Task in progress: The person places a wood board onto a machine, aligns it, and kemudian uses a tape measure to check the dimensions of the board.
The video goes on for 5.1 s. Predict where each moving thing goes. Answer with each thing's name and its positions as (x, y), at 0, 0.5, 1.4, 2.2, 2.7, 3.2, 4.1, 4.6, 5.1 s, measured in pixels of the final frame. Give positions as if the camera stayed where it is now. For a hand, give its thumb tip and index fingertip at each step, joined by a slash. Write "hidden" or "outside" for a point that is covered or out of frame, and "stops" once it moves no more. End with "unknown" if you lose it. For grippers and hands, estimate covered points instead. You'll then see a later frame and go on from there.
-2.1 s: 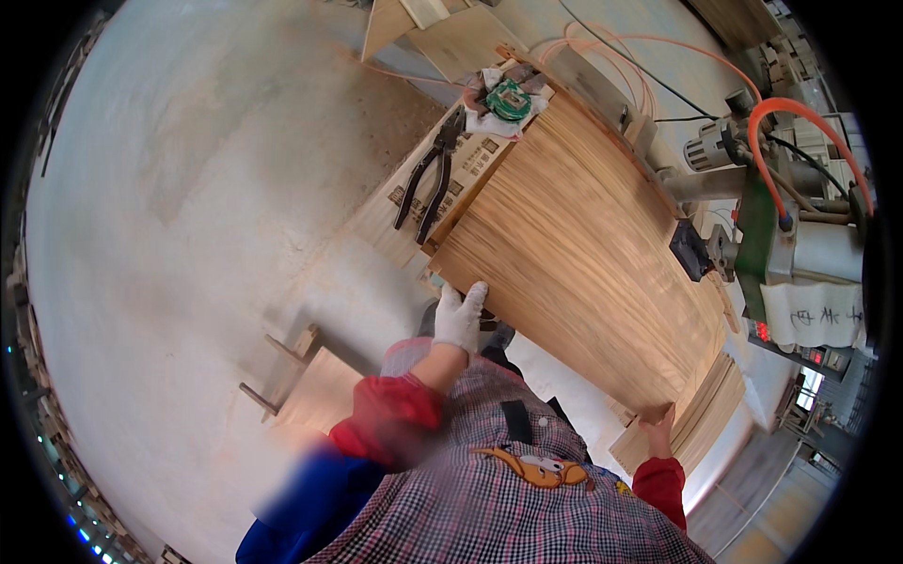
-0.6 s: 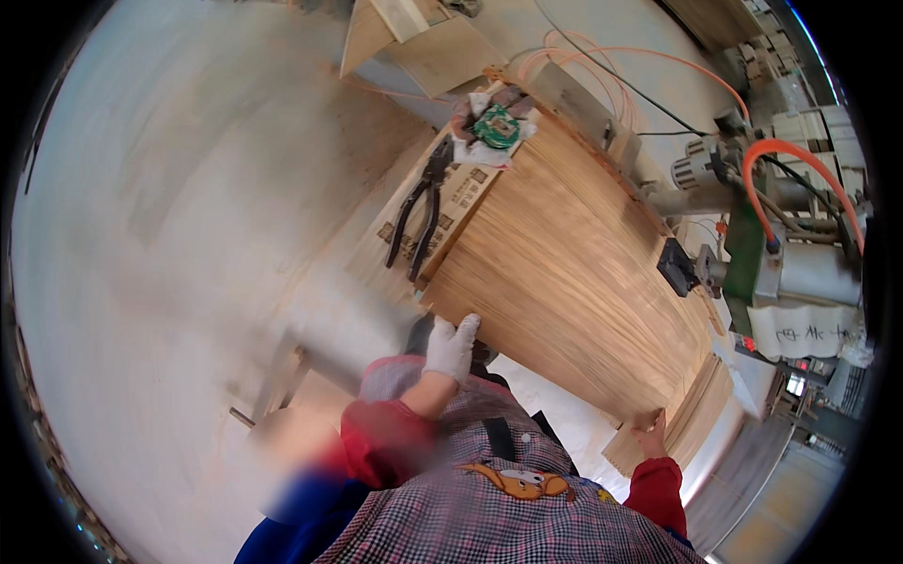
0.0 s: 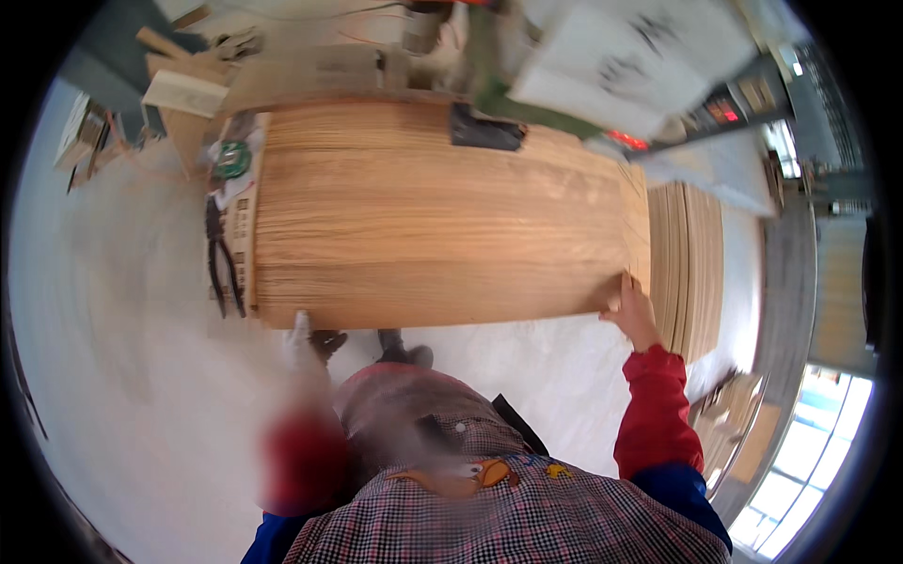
wood board with pronounced grain: (451, 219) (464, 225) (458, 225) (447, 217) (446, 217) (446, 215) (479, 226) (512, 262) (657, 335)
left hand: (298, 309)/(315, 312) (288, 303)/(307, 310) (295, 308)/(312, 311) (303, 301)/(315, 304) (302, 300)/(312, 303) (302, 302)/(312, 301) (299, 306)/(316, 301) (408, 342)/(423, 335) (612, 338)/(610, 327)
right hand: (604, 318)/(628, 271) (601, 319)/(627, 272) (602, 319)/(625, 270) (603, 317)/(626, 268) (602, 316)/(626, 267) (601, 317)/(625, 269) (585, 330)/(617, 299) (599, 307)/(585, 308) (670, 392)/(656, 387)

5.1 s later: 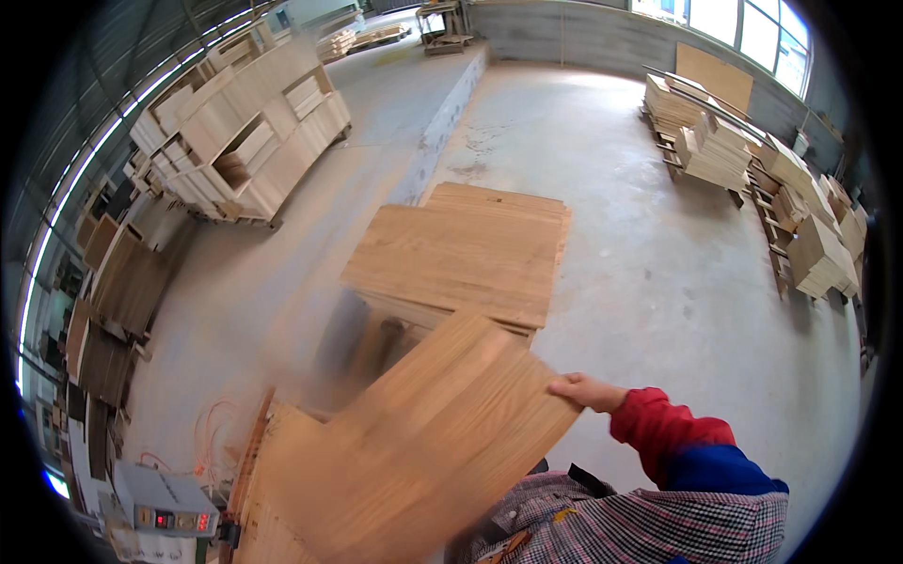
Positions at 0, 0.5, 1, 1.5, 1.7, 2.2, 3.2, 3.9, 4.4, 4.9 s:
wood board with pronounced grain: (423, 444) (535, 252) (541, 158) (497, 207) (490, 208) (490, 208) (490, 208) (490, 208) hidden hidden
smooth light wood board: (454, 261) (454, 261) (454, 261) (454, 261) (454, 261) (442, 269) (492, 126) (367, 313) (398, 452) (337, 526)
left hand: (371, 526)/(378, 509) (438, 277)/(441, 272) (499, 288)/(486, 276) (500, 298)/(490, 285) (502, 293)/(493, 281) (349, 296)/(335, 297) (523, 210)/(478, 168) (406, 344)/(400, 344) (453, 495)/(441, 487) outside/(374, 563)
right hand: (552, 386)/(548, 391) (674, 330)/(657, 322) (596, 197)/(589, 195) (558, 249)/(554, 251) (571, 260)/(568, 262) (583, 308)/(579, 313) (588, 70)/(575, 76) (526, 276)/(530, 284) (501, 303)/(501, 305) (409, 400)/(404, 392)

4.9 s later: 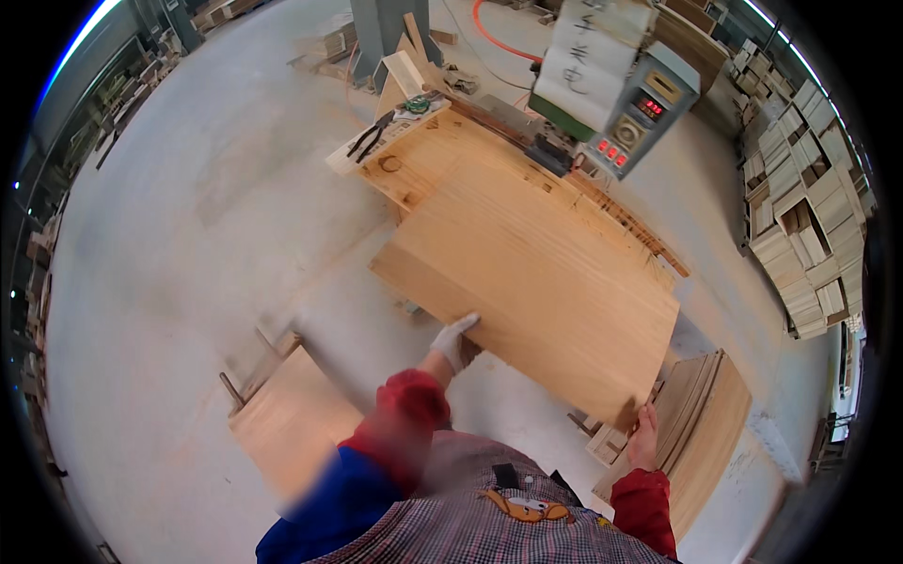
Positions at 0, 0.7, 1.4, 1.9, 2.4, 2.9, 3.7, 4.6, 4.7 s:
smooth light wood board: (536, 289) (510, 224) (497, 220) (499, 226) (504, 229) (506, 229) (509, 232) (512, 216) (513, 214)
left hand: (474, 317)/(477, 311) (435, 235)/(435, 241) (391, 206)/(391, 213) (394, 203)/(397, 213) (396, 204)/(400, 214) (396, 203)/(401, 213) (397, 203)/(402, 216) (381, 197)/(386, 214) (380, 196)/(386, 214)
right hand: (642, 412)/(643, 402) (593, 388)/(627, 359) (596, 395)/(630, 370) (603, 393)/(634, 366) (604, 393)/(634, 367) (607, 396)/(637, 372) (606, 402)/(634, 372) (583, 375)/(614, 355) (583, 374)/(614, 355)

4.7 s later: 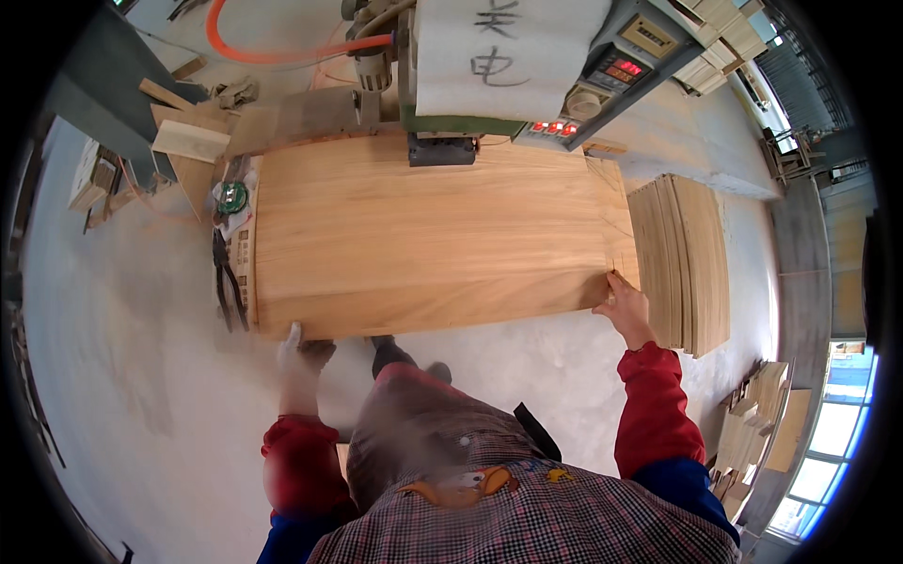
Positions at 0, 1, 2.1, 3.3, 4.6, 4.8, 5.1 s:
smooth light wood board: (440, 233) (401, 243) (419, 240) (466, 272) (758, 335) (777, 328) (792, 301)
left hand: (292, 321)/(311, 325) (303, 324)/(317, 326) (298, 320)/(313, 324) (299, 345)/(317, 340) (707, 260)/(701, 254) (727, 262)/(724, 259) (694, 313)/(696, 288)
right hand: (597, 310)/(610, 275) (601, 313)/(612, 274) (597, 310)/(609, 273) (592, 347)/(604, 333) (709, 442)/(702, 431) (728, 427)/(722, 418) (751, 358)/(748, 352)

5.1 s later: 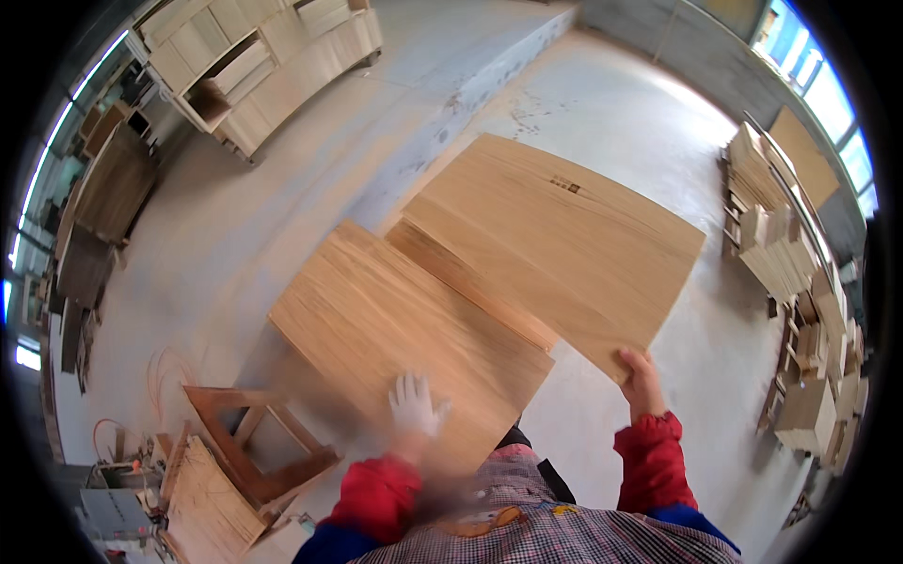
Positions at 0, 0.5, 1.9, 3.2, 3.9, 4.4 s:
smooth light wood board: (557, 247) (501, 240) (444, 249) hidden hidden hidden
streaked wood board: (409, 338) (409, 338) (424, 354) (253, 520) (226, 530) (223, 523)
left hand: (446, 402)/(419, 372) (445, 440)/(416, 408) (315, 361)/(302, 361) outside outside outside
right hand: (622, 353)/(618, 334) (552, 327)/(547, 322) (573, 440)/(574, 445) (336, 459)/(342, 441) (302, 518)/(278, 475) (272, 496)/(273, 470)

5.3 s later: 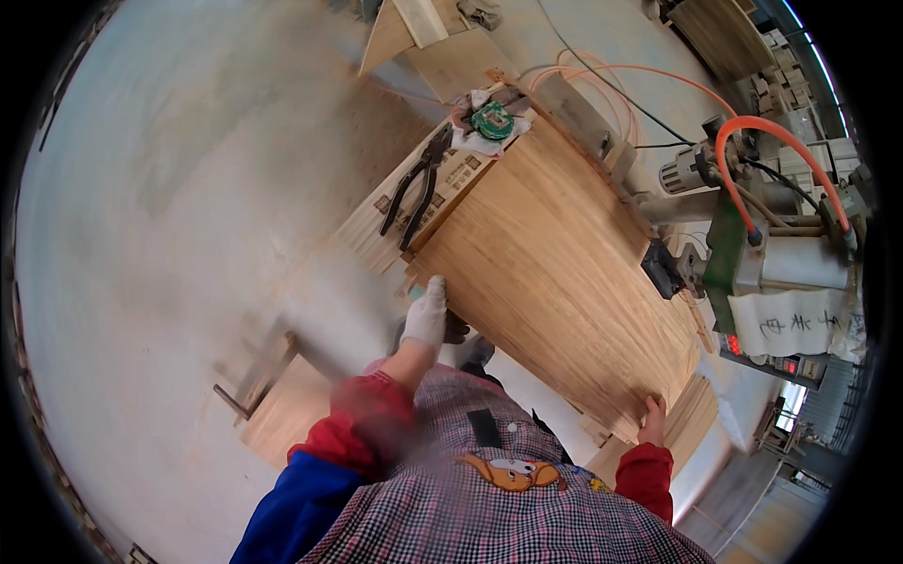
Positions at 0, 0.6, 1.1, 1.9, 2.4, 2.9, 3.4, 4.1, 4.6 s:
streaked wood board: (564, 275) (572, 274) (570, 277) (563, 267) (582, 294) (578, 305) (584, 306) (580, 305) (565, 298)
left hand: (432, 275)/(455, 301) (441, 280)/(459, 308) (444, 278)/(460, 313) (437, 284)/(452, 312) (440, 275)/(451, 292) (412, 262)/(413, 265) (438, 270)/(439, 277) (447, 298)/(441, 297) (411, 268)/(409, 272)
right hand: (649, 396)/(658, 393) (652, 397)/(655, 390) (655, 399)/(656, 391) (648, 397)/(658, 395) (600, 434)/(641, 416) stops

